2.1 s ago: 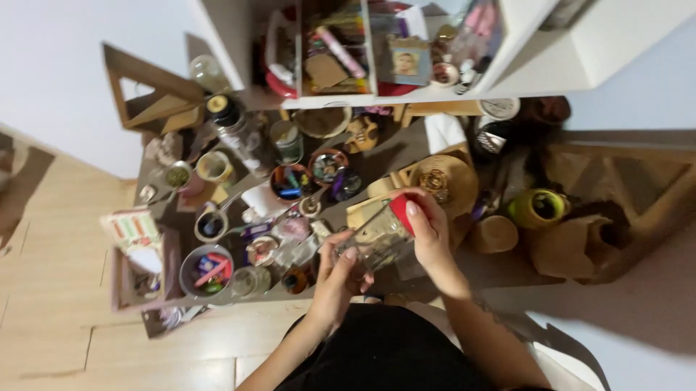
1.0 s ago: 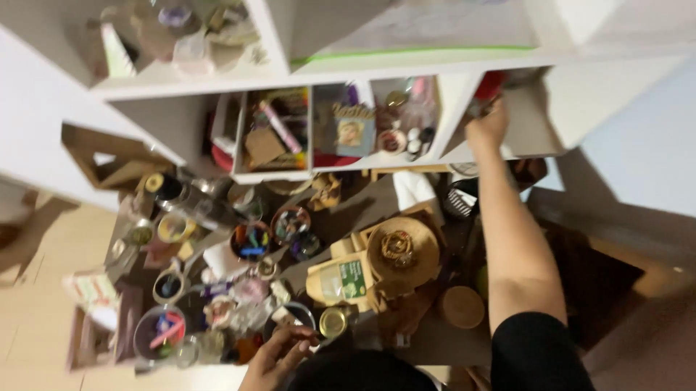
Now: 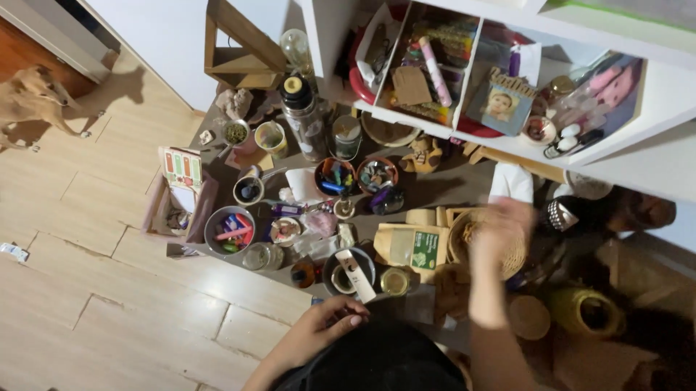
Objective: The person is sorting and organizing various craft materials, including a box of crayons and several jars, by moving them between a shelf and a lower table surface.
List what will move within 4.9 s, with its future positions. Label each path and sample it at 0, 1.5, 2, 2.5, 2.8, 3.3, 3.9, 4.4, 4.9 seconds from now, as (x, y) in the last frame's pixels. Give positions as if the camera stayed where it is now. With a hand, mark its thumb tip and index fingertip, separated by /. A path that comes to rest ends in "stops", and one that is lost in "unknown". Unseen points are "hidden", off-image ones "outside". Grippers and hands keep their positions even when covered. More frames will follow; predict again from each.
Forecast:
dark jar bundled with a purple candle: (387, 201) (446, 239) (549, 225) (684, 140) (681, 138) (690, 132) (693, 128) (674, 124) (660, 124)
left hand: (358, 317)/(367, 313) (448, 262)/(456, 251) (505, 278)/(505, 245) (402, 280)/(407, 268) (399, 279)/(403, 270) (419, 281)/(422, 275) (410, 284)/(414, 276) stops
right hand: (498, 209)/(499, 201) (470, 247)/(499, 227) (630, 227)/(644, 221) outside outside outside outside outside outside

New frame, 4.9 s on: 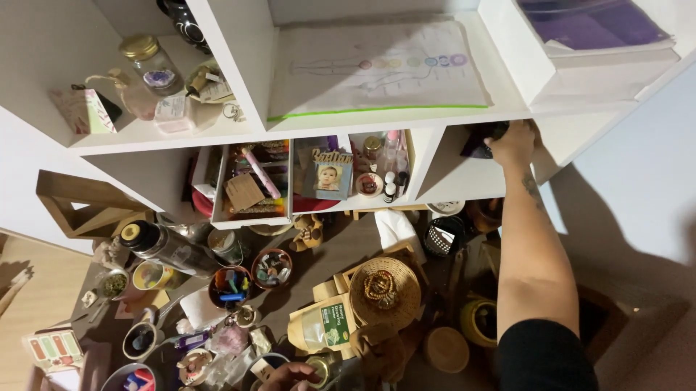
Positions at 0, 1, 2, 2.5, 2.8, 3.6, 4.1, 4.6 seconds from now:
dark jar bundled with a purple candle: (483, 140) (451, 160) (513, 150) (513, 140) (516, 142) (516, 142) hidden hidden
left hand: (309, 383)/(312, 371) outside/(314, 381) (310, 385)/(315, 373) (309, 386)/(313, 374) (306, 385)/(314, 376) outside outside outside
right hand: (486, 140)/(513, 118) (438, 189)/(460, 165) (493, 166)/(526, 163) (489, 153)/(524, 151) (490, 171)/(523, 165) outside outside outside

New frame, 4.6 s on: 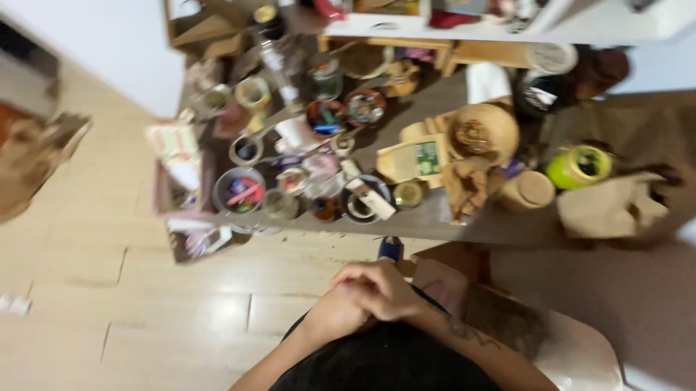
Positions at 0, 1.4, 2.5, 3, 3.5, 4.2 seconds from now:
left hand: (370, 305)/(377, 299) (296, 212)/(256, 189) (296, 211)/(256, 188) (306, 261)/(303, 260) (311, 262)/(314, 263) (325, 288)/(326, 285)
right hand: (340, 284)/(331, 286) (353, 281)/(367, 289) (354, 260)/(365, 264) (411, 195)/(405, 170) (384, 110)/(382, 105) (329, 65)/(318, 64)

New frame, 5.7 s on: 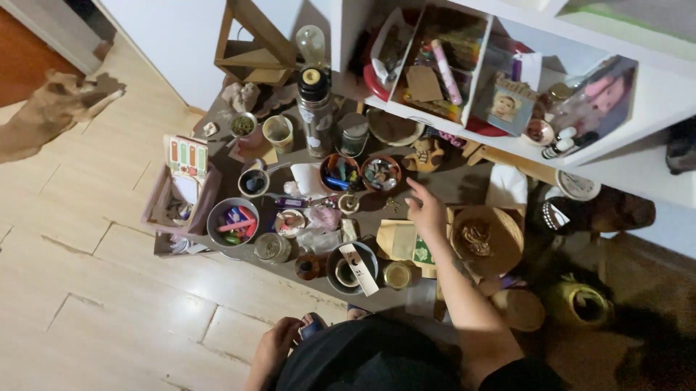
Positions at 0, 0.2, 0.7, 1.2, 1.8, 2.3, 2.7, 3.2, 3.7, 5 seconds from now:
white box of colored crayon-like candles: (437, 67) (437, 67) (437, 67) (437, 67) (437, 67) (442, 74) (449, 78) (456, 146) (385, 214) (361, 231)
pink tube: (446, 72) (446, 72) (446, 72) (446, 72) (446, 72) (446, 72) (455, 82) (464, 160) (402, 237) (367, 221)
brown cardboard card: (423, 84) (423, 84) (423, 84) (423, 84) (423, 84) (423, 84) (433, 96) (444, 187) (396, 265) (386, 267)
left hand: (298, 326)/(302, 328) (305, 320)/(303, 333) (324, 308)/(320, 323) (331, 307)/(329, 320) (333, 308)/(334, 319) (341, 312)/(337, 319) (340, 300)/(341, 303) (371, 256)/(378, 236) (354, 242)/(361, 220) (358, 271)/(359, 252)
right hand: (410, 201)/(409, 180) (423, 198)/(427, 207) (488, 296)/(484, 320) (509, 273)/(498, 279) (459, 130)/(449, 130) (452, 118)/(453, 119) (460, 129)/(462, 129) (488, 220)/(490, 218) (464, 278)/(458, 250) (390, 235)/(380, 215)

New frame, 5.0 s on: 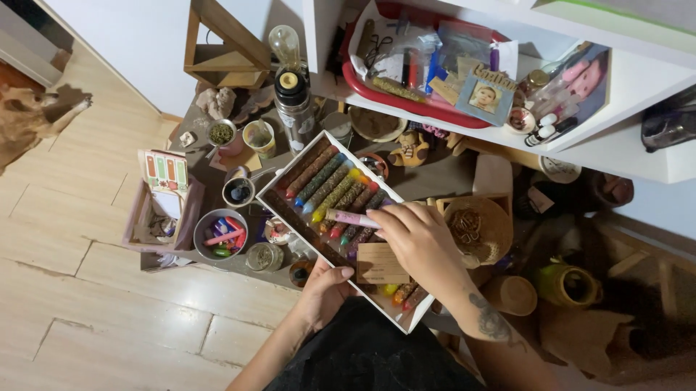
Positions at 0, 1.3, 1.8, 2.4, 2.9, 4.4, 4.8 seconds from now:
white box of colored crayon-like candles: (353, 230) (356, 244) (361, 243) (333, 231) (327, 226) (327, 243) (315, 247)
pink tube: (359, 219) (347, 169) (353, 171) (319, 176) (308, 178) (314, 181) (309, 185)
brown cardboard card: (381, 263) (389, 272) (384, 270) (356, 263) (350, 260) (360, 272) (352, 273)
blue baby photo frame: (487, 95) (487, 95) (487, 95) (487, 89) (505, 70) (434, 181) (434, 181)
yellow-green herb-coated candle: (398, 89) (398, 89) (398, 89) (398, 89) (398, 89) (381, 80) (392, 94)
left hand: (354, 271)/(353, 251) (359, 280)/(354, 256) (352, 276)/(349, 261) (321, 278)/(319, 258) (319, 276)/(316, 254) (328, 289)/(323, 263) (318, 291)/(316, 268)
right hand: (383, 232)/(372, 213) (363, 190)/(352, 170) (372, 188)/(369, 169) (473, 121)/(496, 52) (494, 110)/(521, 34) (382, 84)/(385, 75) (393, 88)/(397, 66)

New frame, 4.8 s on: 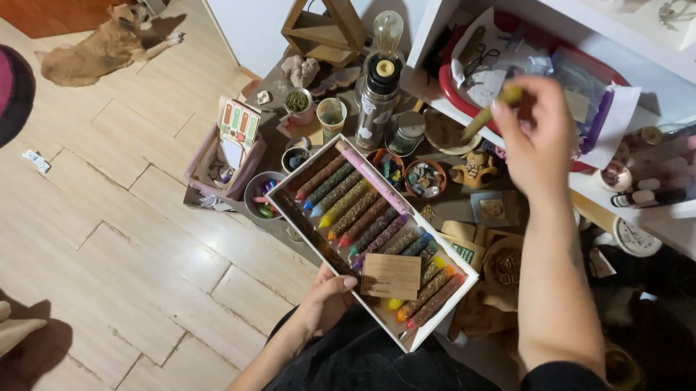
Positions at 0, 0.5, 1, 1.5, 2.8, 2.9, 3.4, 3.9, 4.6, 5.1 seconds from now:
white box of colored crayon-like candles: (372, 241) (383, 244) (381, 245) (372, 248) (385, 255) (387, 250) (398, 247) (383, 240) stops
pink tube: (373, 177) (389, 179) (387, 180) (383, 183) (384, 183) (383, 173) (385, 173) (386, 174) (389, 177) (392, 176)
brown cardboard card: (390, 276) (400, 281) (400, 288) (387, 303) (392, 237) (380, 216) (346, 183) (339, 177) stops
yellow-green herb-coated candle: (490, 112) (414, 239) (396, 253) (404, 248) (389, 262) (393, 258) (408, 253) (380, 265) (407, 240) (413, 235)
left hand: (353, 282)/(355, 259) (364, 282)/(365, 259) (362, 287)/(364, 250) (360, 290)/(364, 258) (365, 287)/(371, 249) (368, 287)/(372, 246) (374, 285)/(375, 248) (365, 281)/(368, 243) (363, 278)/(366, 239) (362, 275)/(366, 237)
right hand: (498, 106)/(511, 85) (428, 232)/(441, 216) (419, 251)/(422, 227) (389, 288)/(376, 272) (400, 257)/(406, 235) (385, 236)/(388, 214) (360, 181)/(351, 159) (390, 260)/(385, 258) (393, 275)/(379, 278) (410, 273)/(382, 263)

